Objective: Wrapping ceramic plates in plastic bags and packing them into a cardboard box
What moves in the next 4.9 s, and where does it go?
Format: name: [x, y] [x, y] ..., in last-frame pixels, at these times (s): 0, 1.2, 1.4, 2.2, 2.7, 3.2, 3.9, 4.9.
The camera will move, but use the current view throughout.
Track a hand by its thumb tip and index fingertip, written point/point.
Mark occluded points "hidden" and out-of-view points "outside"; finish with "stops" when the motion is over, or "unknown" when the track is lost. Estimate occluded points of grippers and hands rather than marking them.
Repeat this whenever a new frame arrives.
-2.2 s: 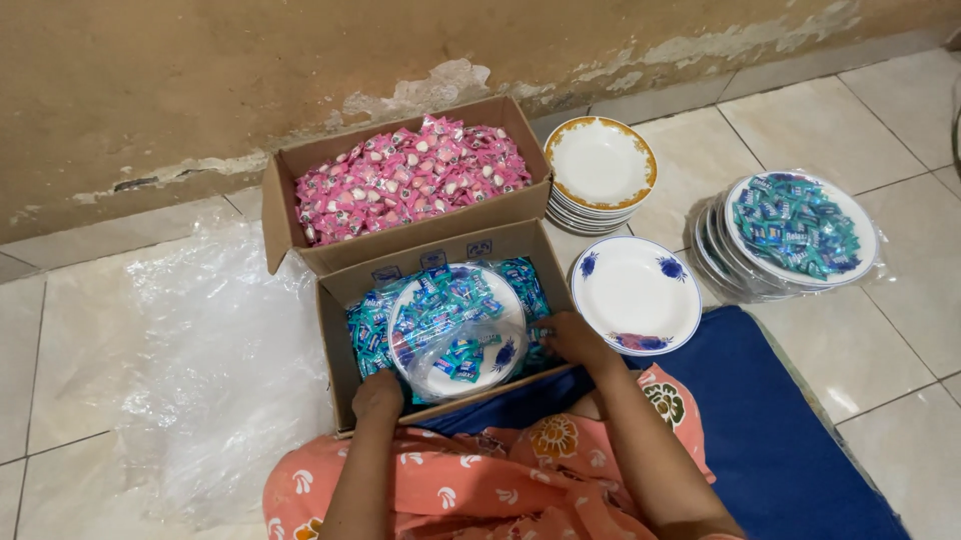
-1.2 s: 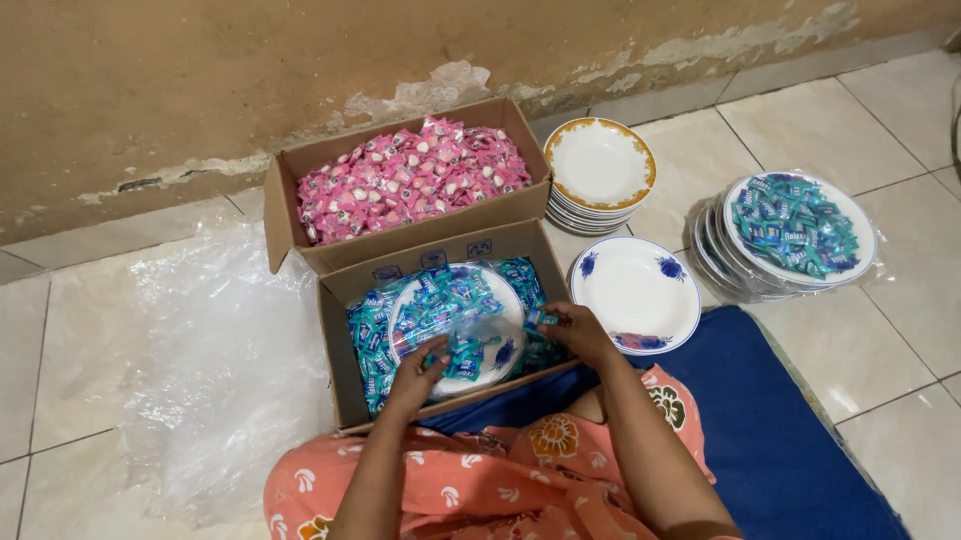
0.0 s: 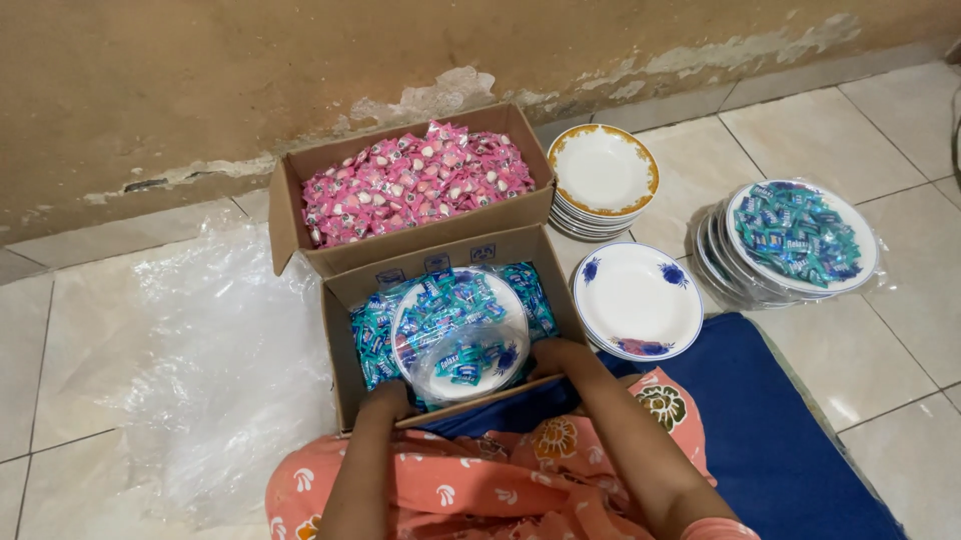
left hand: [408, 413]/[401, 409] [442, 358]/[443, 348] [463, 357]/[462, 343] [408, 394]/[401, 387] [397, 398]/[393, 398] [385, 385]/[387, 373] [398, 353]/[399, 342] [396, 337]/[394, 314]
right hand: [522, 378]/[531, 366] [544, 322]/[541, 310] [535, 333]/[530, 315] [534, 354]/[535, 350] [537, 357]/[538, 355] [541, 336]/[535, 327] [540, 329]/[540, 326] [532, 319]/[527, 297]

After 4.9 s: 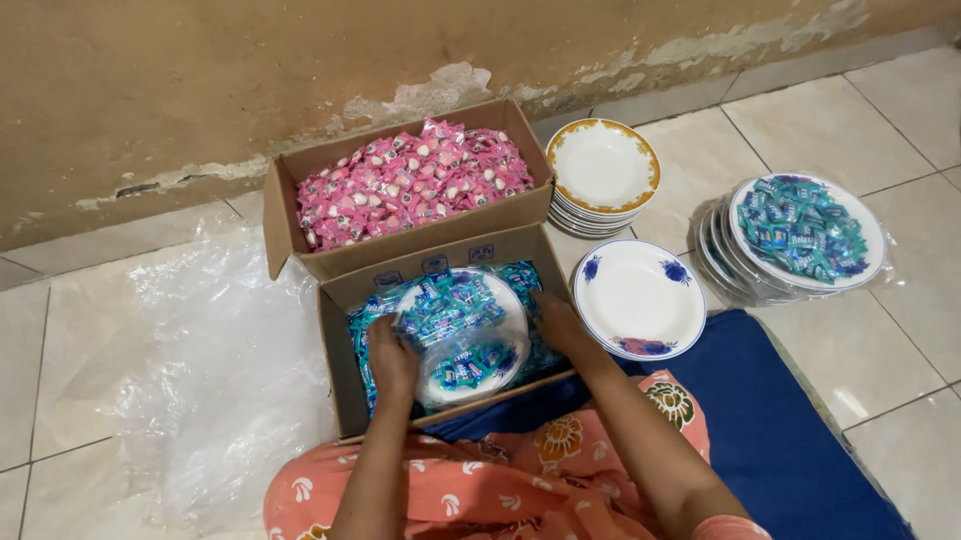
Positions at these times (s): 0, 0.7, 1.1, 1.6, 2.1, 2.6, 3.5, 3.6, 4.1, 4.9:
left hand: [398, 337]/[395, 314] [387, 383]/[389, 387] [375, 373]/[383, 366] [382, 356]/[380, 350] [469, 381]/[466, 358] [481, 367]/[457, 344] [483, 368]/[473, 350] [476, 375]/[474, 380] [423, 408]/[401, 390] [380, 382]/[379, 389]
right hand: [535, 317]/[530, 295] [547, 347]/[540, 343] [547, 331]/[540, 311] [553, 320]/[549, 300] [502, 365]/[482, 343] [477, 368]/[467, 339] [480, 368]/[457, 345] [481, 368]/[463, 351] [516, 331]/[526, 300] [550, 345]/[542, 348]

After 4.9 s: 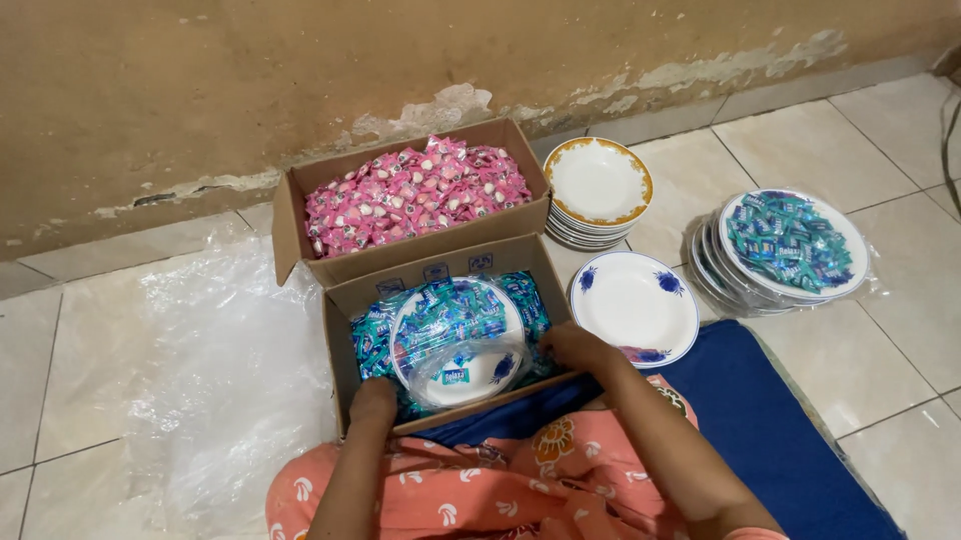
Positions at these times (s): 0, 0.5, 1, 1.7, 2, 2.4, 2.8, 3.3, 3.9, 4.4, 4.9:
left hand: [383, 391]/[382, 399] [374, 383]/[372, 379] [417, 364]/[412, 353] [469, 384]/[468, 352] [401, 359]/[393, 347] [401, 423]/[401, 406] [390, 392]/[394, 389] [384, 365]/[384, 357] [451, 379]/[459, 363] [418, 358]/[424, 343] [420, 420]/[411, 411]
right hand: [549, 354]/[542, 357] [559, 335]/[544, 328] [511, 360]/[500, 351] [506, 357]/[492, 339] [535, 328]/[528, 306] [526, 383]/[533, 376] [539, 381]/[542, 376] [527, 374]/[527, 371] [525, 366]/[525, 358] [512, 340]/[503, 328] [530, 385]/[530, 378]

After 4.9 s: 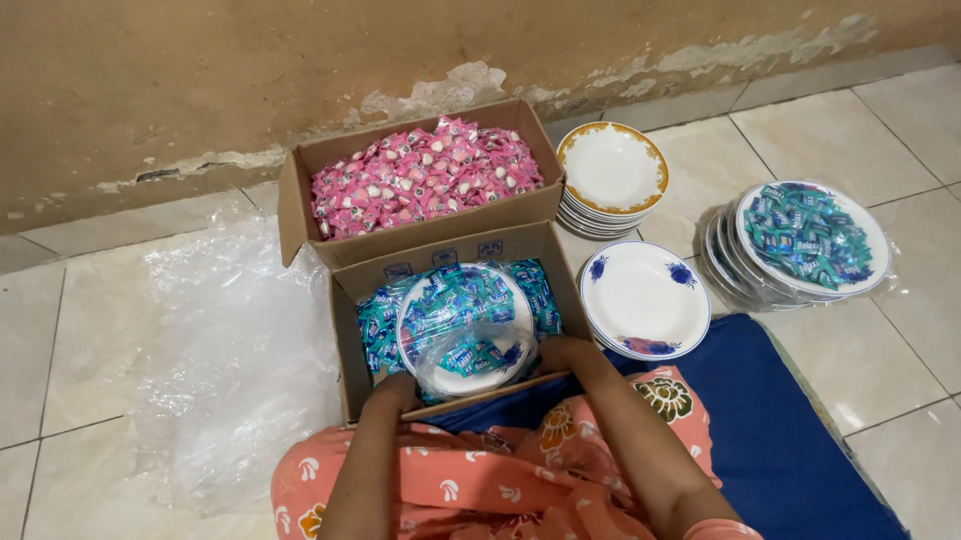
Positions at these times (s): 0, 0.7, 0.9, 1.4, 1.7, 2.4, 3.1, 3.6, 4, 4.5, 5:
left hand: [422, 405]/[413, 395] [392, 378]/[393, 377] [402, 373]/[404, 365] [425, 363]/[428, 351] [462, 366]/[464, 345] [409, 400]/[407, 386] [386, 370]/[401, 365] [391, 358]/[401, 345] [396, 351]/[400, 335] [427, 358]/[430, 337] [460, 362]/[467, 335]
right hand: [534, 373]/[533, 366] [556, 358]/[545, 354] [554, 351]/[545, 345] [535, 336]/[528, 326] [513, 342]/[498, 330] [537, 365]/[542, 360] [551, 356]/[547, 359] [548, 365]/[548, 366] [546, 365]/[544, 362] [557, 334]/[541, 329] [516, 339]/[495, 323]

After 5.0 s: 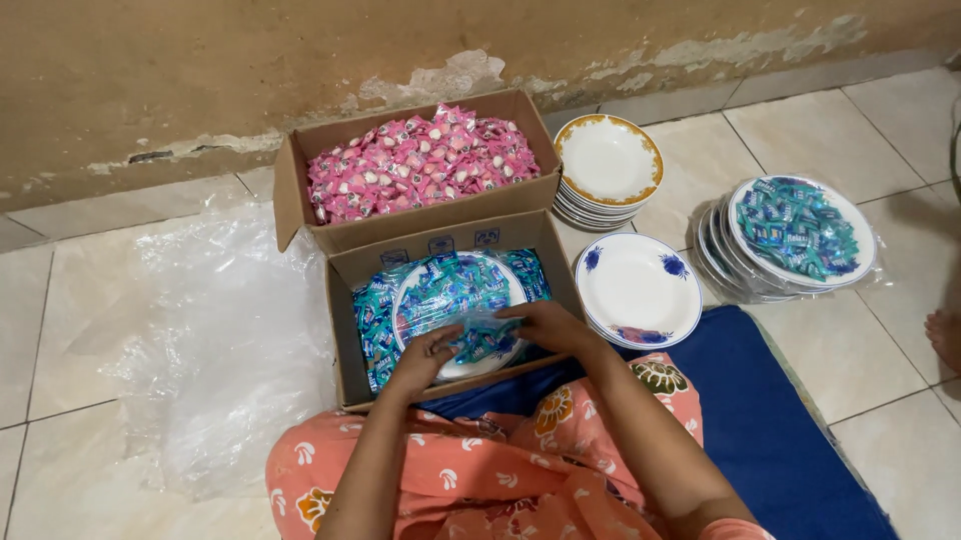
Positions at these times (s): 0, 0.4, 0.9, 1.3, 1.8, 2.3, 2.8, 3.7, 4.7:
left hand: [456, 352]/[463, 326] [388, 344]/[384, 330] [409, 375]/[399, 364] [383, 367]/[383, 371] [394, 357]/[390, 349] [393, 340]/[384, 333] [450, 354]/[450, 333] [405, 376]/[403, 374] [387, 343]/[356, 329]
right hand: [512, 329]/[491, 314] [533, 296]/[527, 279] [535, 356]/[539, 348] [549, 351]/[545, 352] [556, 342]/[544, 333] [557, 320]/[558, 311] [511, 326]/[511, 314] [536, 357]/[541, 348] [539, 309]/[544, 310]

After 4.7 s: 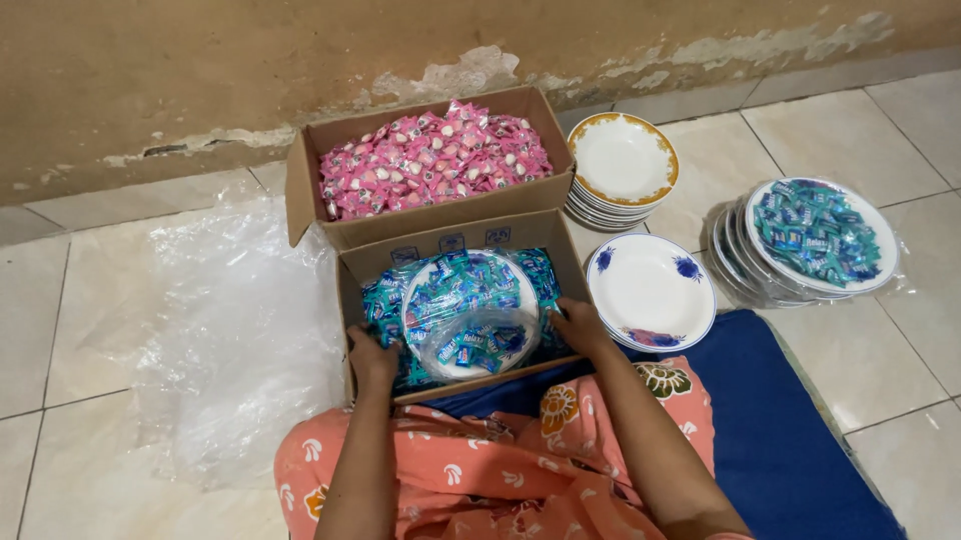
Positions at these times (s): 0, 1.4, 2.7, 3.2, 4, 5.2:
left hand: [395, 343]/[365, 329] [462, 359]/[470, 338] [468, 368]/[463, 319] [467, 371]/[464, 326] [412, 321]/[424, 312] [407, 380]/[404, 376]
right hand: [549, 313]/[553, 313] [472, 357]/[473, 342] [475, 364]/[479, 372] [479, 355]/[479, 354] [540, 291]/[533, 282] [555, 354]/[551, 348]

